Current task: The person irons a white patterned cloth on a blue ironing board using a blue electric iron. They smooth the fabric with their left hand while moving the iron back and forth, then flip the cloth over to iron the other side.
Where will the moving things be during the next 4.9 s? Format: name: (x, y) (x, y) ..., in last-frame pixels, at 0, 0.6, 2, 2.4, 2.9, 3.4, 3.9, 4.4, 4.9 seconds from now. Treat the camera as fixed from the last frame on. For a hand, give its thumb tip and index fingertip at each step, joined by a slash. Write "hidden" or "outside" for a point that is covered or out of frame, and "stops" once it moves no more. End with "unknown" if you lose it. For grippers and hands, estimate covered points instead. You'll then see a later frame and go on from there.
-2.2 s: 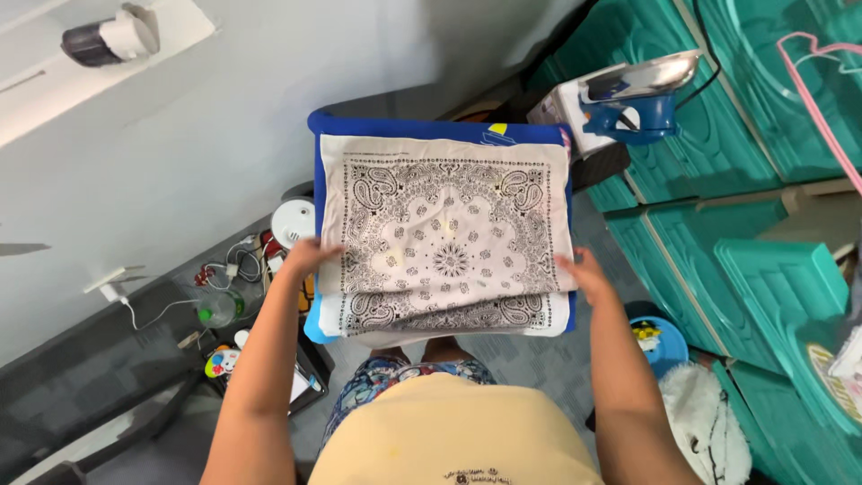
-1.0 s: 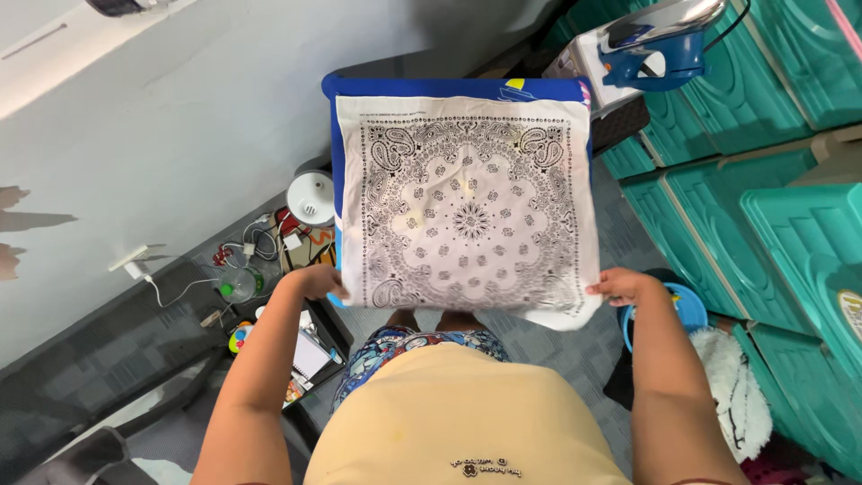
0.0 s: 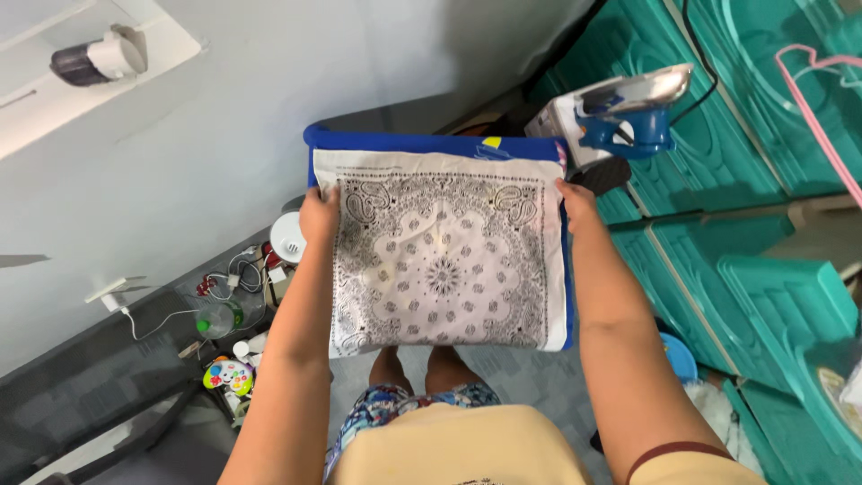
white paisley bandana: (442, 256) (441, 251) (441, 264) (445, 253) (448, 244) (446, 242) (442, 257) (445, 252) (455, 235)
blue electric iron: (629, 116) (629, 116) (520, 284) (481, 287) (437, 276) (459, 271) (527, 273) (497, 276) (426, 272)
left hand: (337, 187)/(320, 190) (316, 164)/(297, 162) (324, 249)/(320, 258) (339, 235)/(332, 241) (335, 243)/(327, 250) (333, 243)/(325, 252) (324, 249)/(318, 258) (319, 275)/(325, 282) (337, 297)/(331, 297)
right hand: (553, 175)/(557, 180) (561, 158)/(581, 155) (521, 295)/(520, 283) (478, 307)/(479, 290) (412, 296)/(427, 275) (441, 293)/(457, 272) (513, 292)/(529, 273) (480, 296)/(494, 276) (401, 296)/(417, 273)

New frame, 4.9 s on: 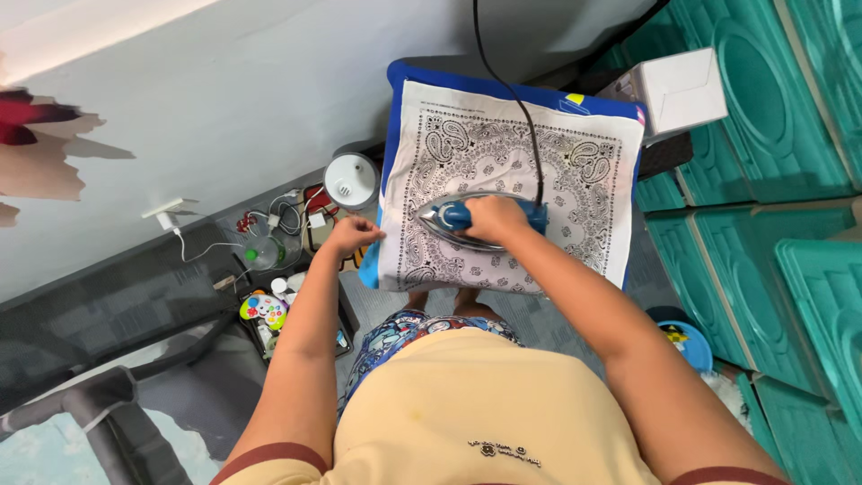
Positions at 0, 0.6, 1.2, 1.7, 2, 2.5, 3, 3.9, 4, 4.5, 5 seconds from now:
white paisley bandana: (509, 187) (510, 195) (494, 197) (497, 210) (500, 200) (498, 195) (501, 184) (506, 193) (506, 194) (506, 196) (509, 180)
blue electric iron: (478, 220) (438, 214) (522, 229) (534, 203) (537, 169) (543, 141) (524, 198) (497, 138) (497, 132) (492, 148) (477, 208)
left hand: (383, 236)/(376, 236) (379, 235)/(373, 234) (379, 167)/(373, 179) (391, 132)/(383, 139) (387, 128)/(380, 135) (390, 130)/(379, 137) (391, 151)/(382, 145) (393, 151)/(387, 149) (393, 152)/(387, 150) (393, 151)/(387, 150) (391, 144)/(391, 145)
right hand: (456, 236)/(473, 216) (414, 226)/(431, 206) (505, 243)/(526, 224) (517, 217)/(538, 199) (520, 185)/(536, 163) (521, 151)/(536, 127) (515, 217)/(523, 202) (476, 154)/(490, 126) (478, 146)/(492, 120) (479, 163)/(486, 138) (468, 225)/(473, 209)

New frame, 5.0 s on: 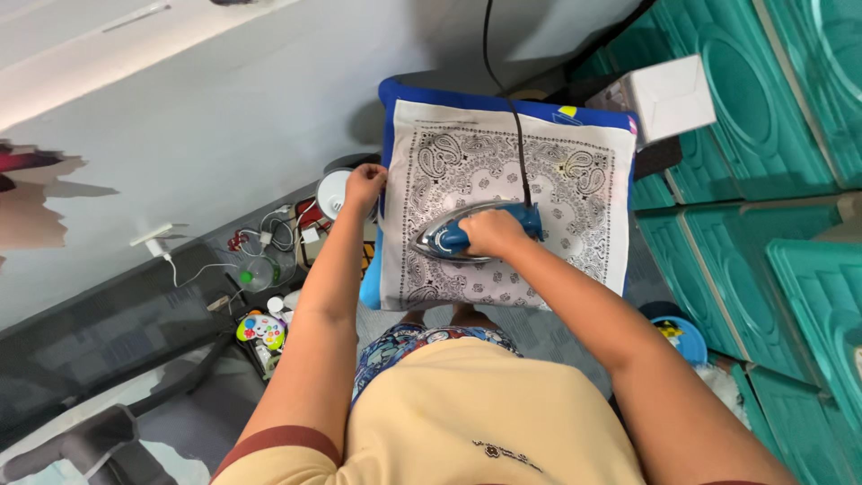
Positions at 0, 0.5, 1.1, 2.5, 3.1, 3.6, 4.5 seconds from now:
white paisley bandana: (506, 202) (508, 215) (515, 202) (513, 203) (512, 195) (501, 209) (490, 198)
blue electric iron: (475, 233) (462, 179) (454, 201) (451, 191) (472, 219) (491, 172) (460, 123)
left hand: (386, 170)/(386, 170) (397, 231)/(387, 222) (393, 255)/(388, 248) (387, 274)/(389, 258) (385, 198)/(377, 179) (387, 140)/(384, 138) (388, 98)/(380, 95)
right hand: (467, 251)/(471, 235) (446, 194)/(460, 170) (439, 221)/(450, 200) (433, 205)/(441, 183) (460, 238)/(469, 224) (470, 184)/(482, 161) (438, 135)/(455, 114)

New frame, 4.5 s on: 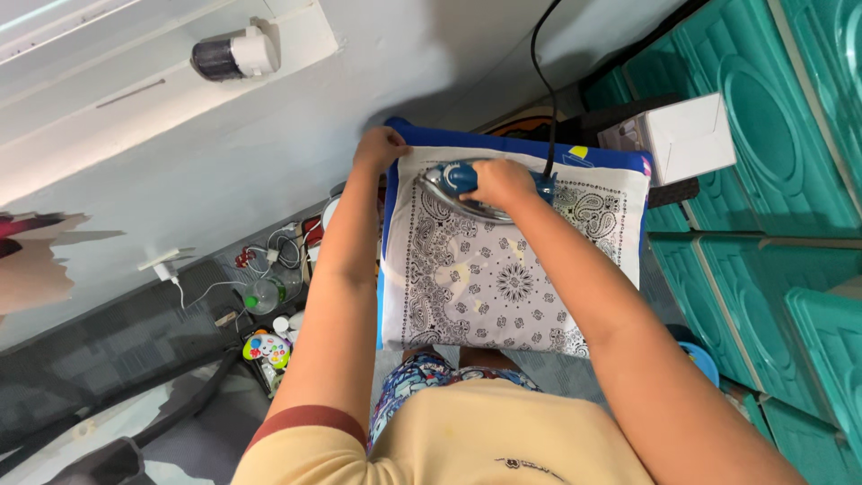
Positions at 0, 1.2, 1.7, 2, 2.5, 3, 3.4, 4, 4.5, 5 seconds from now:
blue electric iron: (483, 187) (463, 175) (468, 195) (462, 235) (463, 194) (461, 204) (461, 240) (456, 171) (478, 240) (554, 246)
left hand: (408, 151)/(399, 146) (385, 133)/(390, 138) (401, 254)/(396, 240) (398, 263)/(396, 245) (399, 269)/(396, 253) (397, 270)/(392, 255) (395, 269)/(392, 255) (398, 274)/(393, 259) (400, 243)/(382, 209) (450, 207)/(437, 172)
right hand: (462, 200)/(479, 177) (442, 183)/(463, 159) (447, 206)/(464, 180) (445, 252)/(456, 226) (445, 208)/(459, 182) (442, 215)/(451, 194) (445, 256)/(457, 233) (436, 175)/(456, 154) (458, 251)/(470, 230) (535, 254)/(550, 227)

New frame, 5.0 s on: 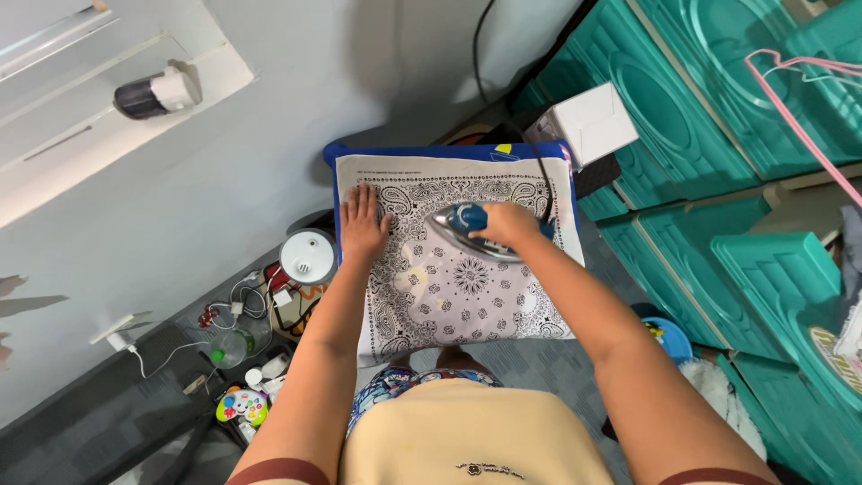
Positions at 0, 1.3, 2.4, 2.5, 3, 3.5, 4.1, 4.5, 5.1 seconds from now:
blue electric iron: (486, 230) (561, 221) (550, 186) (552, 187) (557, 215) (526, 180) (497, 178) (518, 217) (455, 183)
left hand: (389, 215)/(370, 186) (499, 170)/(495, 160) (459, 171)/(455, 169) (461, 172)/(456, 169) (458, 156)/(457, 158) (425, 164)/(422, 158) (341, 172)/(325, 170) (333, 165)/(332, 172) (336, 167)/(325, 169)
right hand: (470, 240)/(480, 214) (551, 238)/(567, 219) (533, 186)/(558, 171) (534, 186)/(556, 176) (542, 206)/(561, 202) (510, 163)/(532, 160) (484, 161)/(501, 159) (503, 212)/(517, 202) (439, 172)/(459, 162)

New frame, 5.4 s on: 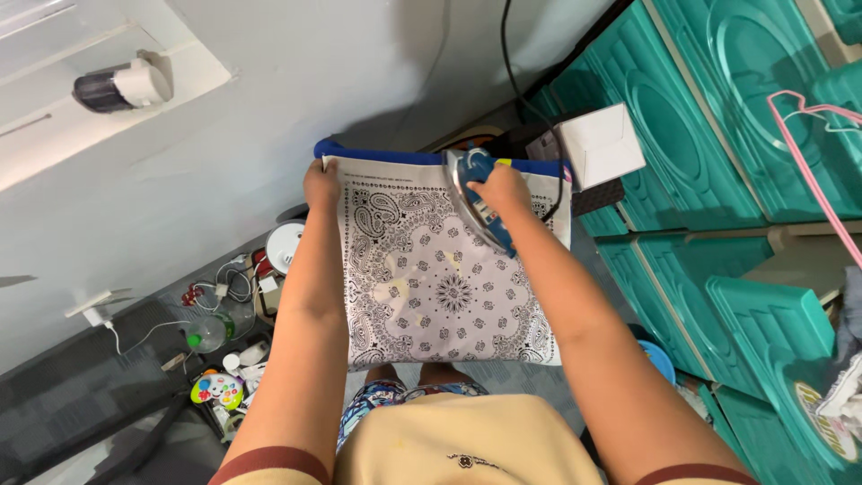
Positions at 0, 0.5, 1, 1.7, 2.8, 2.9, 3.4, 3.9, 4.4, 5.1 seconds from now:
white paisley bandana: (450, 265) (449, 270) (455, 269) (450, 270) (457, 274) stops
blue electric iron: (483, 199) (526, 202) (524, 243) (460, 204) (533, 215) (539, 221) (531, 263) (484, 266) (420, 269) (449, 297)
left hand: (333, 159)/(328, 163) (335, 165)/(322, 171) (334, 205)/(330, 211) (343, 217)/(336, 229) (335, 217)/(329, 227) (335, 217)/(330, 229) (344, 217)/(337, 227) (349, 248)/(342, 254) (325, 255)/(338, 264) (364, 239)/(350, 217)
right hand: (468, 186)/(493, 176) (515, 186)/(543, 179) (515, 245)/(531, 228) (444, 193)/(468, 185) (521, 201)/(550, 191) (529, 209)/(549, 203) (520, 252)/(540, 244) (473, 260)/(488, 256) (402, 275)/(411, 255) (432, 310)/(447, 291)

